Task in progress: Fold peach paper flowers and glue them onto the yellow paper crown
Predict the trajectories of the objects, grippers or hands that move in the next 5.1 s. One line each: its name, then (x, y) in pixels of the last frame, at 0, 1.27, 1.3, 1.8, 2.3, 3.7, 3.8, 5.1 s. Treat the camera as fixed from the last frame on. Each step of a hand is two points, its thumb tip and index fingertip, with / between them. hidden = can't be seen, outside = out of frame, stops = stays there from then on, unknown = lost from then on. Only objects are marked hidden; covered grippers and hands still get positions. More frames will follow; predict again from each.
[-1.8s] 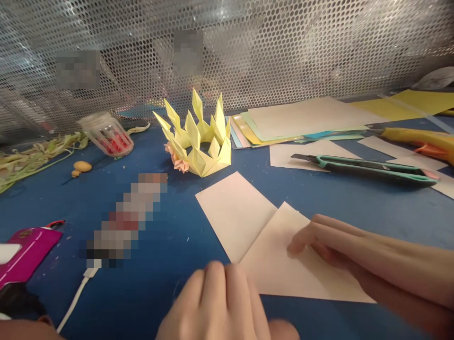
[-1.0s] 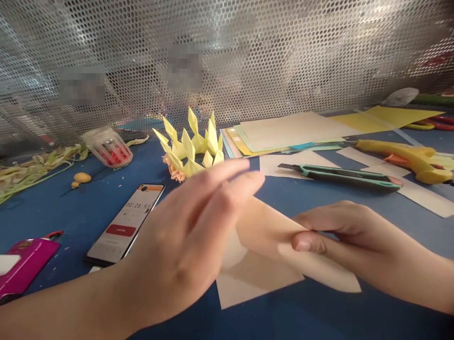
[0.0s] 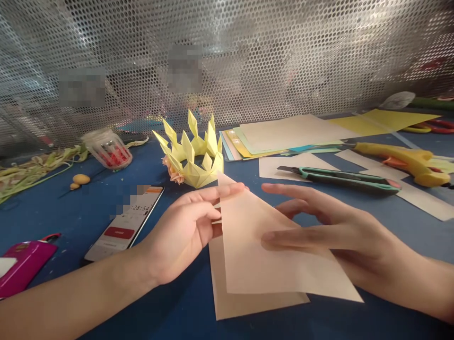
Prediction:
folded peach paper: (270, 250) (268, 283) (268, 283) (260, 284) (261, 266) (261, 253) (260, 254) (258, 256)
left hand: (230, 210)/(247, 186) (251, 251)/(257, 213) (260, 257)/(262, 218) outside/(274, 244) (259, 265)/(258, 236) (253, 257)/(271, 263) (254, 259)/(271, 261) (228, 275)/(285, 286)
right hand: (288, 246)/(262, 247) (335, 300)/(332, 322) (338, 304)/(338, 319) (320, 311)/(301, 326) (277, 257)/(272, 264) (296, 271)/(290, 292) (296, 272)/(288, 289) (302, 283)/(287, 287)

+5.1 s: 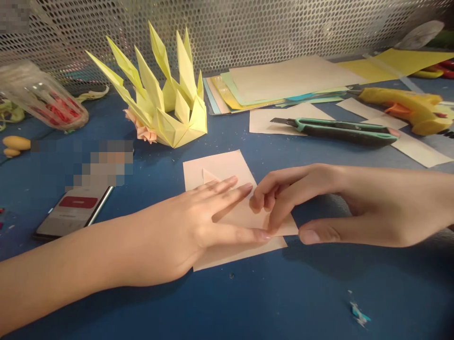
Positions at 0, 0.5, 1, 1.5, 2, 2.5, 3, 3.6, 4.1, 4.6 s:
folded peach paper: (243, 213) (240, 216) (238, 222) (241, 214) (240, 213) (244, 215) (244, 214) (242, 209) (234, 206) (226, 200)
teal and black utility knife: (339, 130) (339, 130) (339, 130) (339, 130) (339, 130) (339, 130) (339, 130) (339, 130) (307, 123) (304, 167)
left hand: (209, 233)/(269, 238) (229, 226)/(257, 207) (234, 226)/(251, 191) (219, 234)/(251, 235) (202, 235)/(256, 243) (238, 249)/(215, 262) (230, 226)/(204, 260) (242, 235)/(231, 198) (216, 224)/(217, 235) (211, 218)/(242, 206)
right hand: (289, 236)/(272, 240) (271, 221)/(257, 246) (286, 224)/(224, 241) (304, 212)/(277, 253) (304, 204)/(281, 247) (308, 204)/(315, 248) (310, 201)/(355, 237) (298, 118)/(305, 96) (286, 133)/(285, 120) (285, 181)/(270, 162)

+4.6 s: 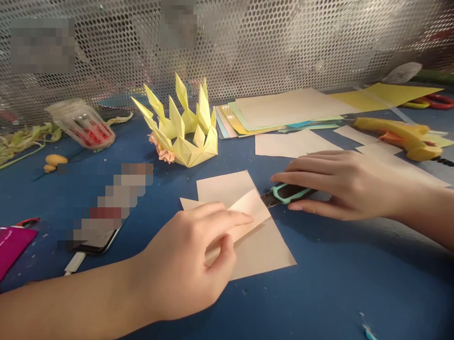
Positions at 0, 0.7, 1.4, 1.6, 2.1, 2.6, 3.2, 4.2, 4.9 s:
folded peach paper: (238, 217) (239, 226) (235, 233) (236, 235) (236, 236) (237, 236) (236, 236) (237, 237) (239, 231)
teal and black utility knife: (305, 190) (302, 202) (302, 210) (302, 211) (303, 212) (303, 213) (303, 214) hidden (299, 207)
left hand: (225, 233)/(252, 224) (228, 242)/(262, 228) (243, 254)/(264, 221) (263, 293)/(265, 217) (280, 327)/(264, 212) (280, 326)/(264, 212) (279, 324)/(264, 211) (259, 284)/(261, 206) (236, 238)/(268, 220)
right hand: (290, 202)/(276, 184) (289, 211)/(269, 196) (292, 211)/(264, 198) (293, 215)/(265, 200) (294, 215)/(264, 203) (295, 216)/(268, 204) (297, 217)/(268, 203) unknown

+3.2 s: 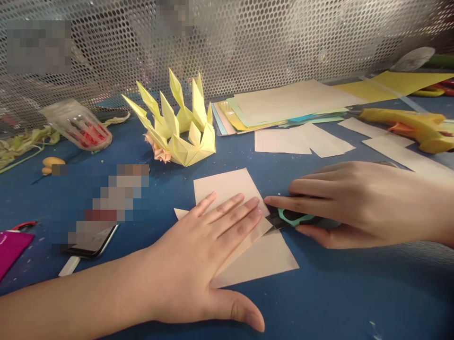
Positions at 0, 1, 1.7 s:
left hand: (279, 335)/(263, 211) (258, 291)/(259, 206) (233, 240)/(267, 221)

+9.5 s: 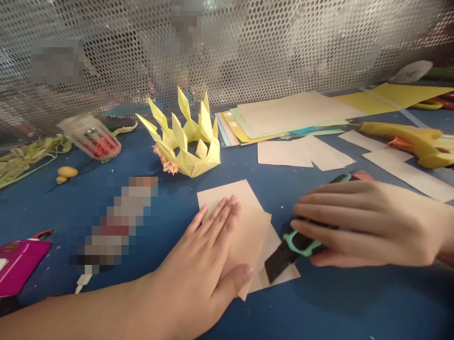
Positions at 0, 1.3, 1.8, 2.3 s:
folded peach paper: (247, 244) (250, 259) (242, 239) (227, 243)
teal and black utility knife: (316, 227) (330, 162) stops
left hand: (243, 266)/(243, 208) (216, 283)/(239, 251) (199, 243)/(219, 239) (195, 288)/(227, 273)
right hand: (309, 258)/(298, 241) outside outside (446, 210)/outside

